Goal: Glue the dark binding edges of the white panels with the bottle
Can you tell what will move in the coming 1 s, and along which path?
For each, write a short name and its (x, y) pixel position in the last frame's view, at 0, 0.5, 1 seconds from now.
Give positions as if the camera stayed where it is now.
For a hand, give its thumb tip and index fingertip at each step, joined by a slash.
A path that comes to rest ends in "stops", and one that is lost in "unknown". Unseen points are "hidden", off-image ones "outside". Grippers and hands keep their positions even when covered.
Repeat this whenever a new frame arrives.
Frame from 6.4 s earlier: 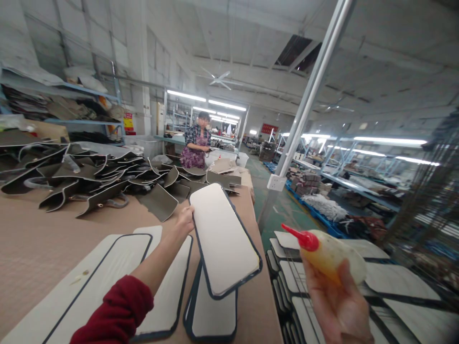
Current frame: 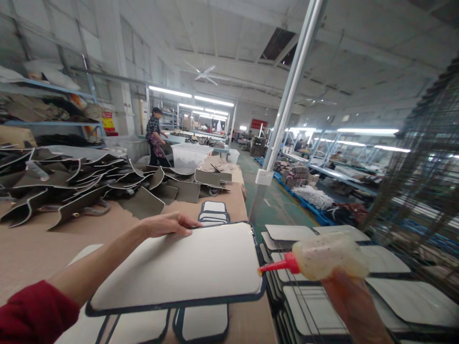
glue bottle with red nozzle: (324, 258) (331, 264) (342, 278)
right hand: (332, 259)/(329, 236) (337, 269)/(333, 243) (337, 280)/(351, 259)

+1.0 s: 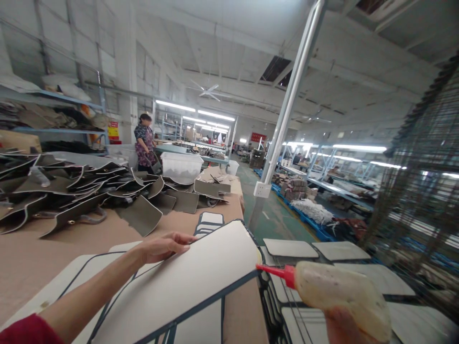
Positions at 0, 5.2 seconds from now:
glue bottle with red nozzle: (337, 293) (315, 273)
white panel with dark binding: (183, 285) (199, 264)
left hand: (193, 251)/(204, 246) (204, 235)/(207, 230)
right hand: (332, 296)/(346, 274) (309, 271)/(314, 254)

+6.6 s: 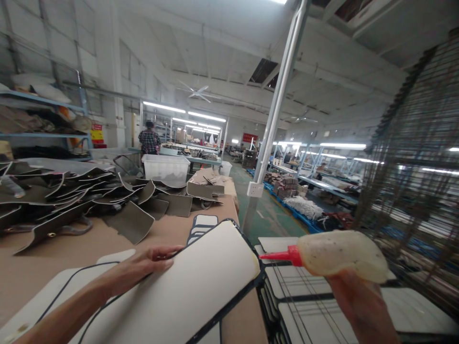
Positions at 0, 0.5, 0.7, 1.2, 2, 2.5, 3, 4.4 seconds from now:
glue bottle with red nozzle: (337, 255) (348, 281) (324, 281) (317, 280) (315, 284) (293, 288) (294, 285) (303, 291)
white panel with dark binding: (179, 291) (188, 281) (197, 280) (203, 277) (198, 283) (211, 274) (212, 274) (213, 282)
left hand: (179, 260)/(192, 249) (181, 255)/(188, 245) (187, 259)/(190, 249) (190, 262)/(190, 252) (188, 261)/(189, 253) (190, 267)/(188, 255) (188, 270)/(188, 257) (204, 256)/(204, 244)
right hand: (338, 259)/(340, 231) (345, 289)/(346, 272) (334, 275)/(329, 271) (326, 278)/(322, 273) (324, 279)/(317, 276) (304, 284)/(295, 283) (305, 282)/(295, 279) (307, 294)/(306, 282)

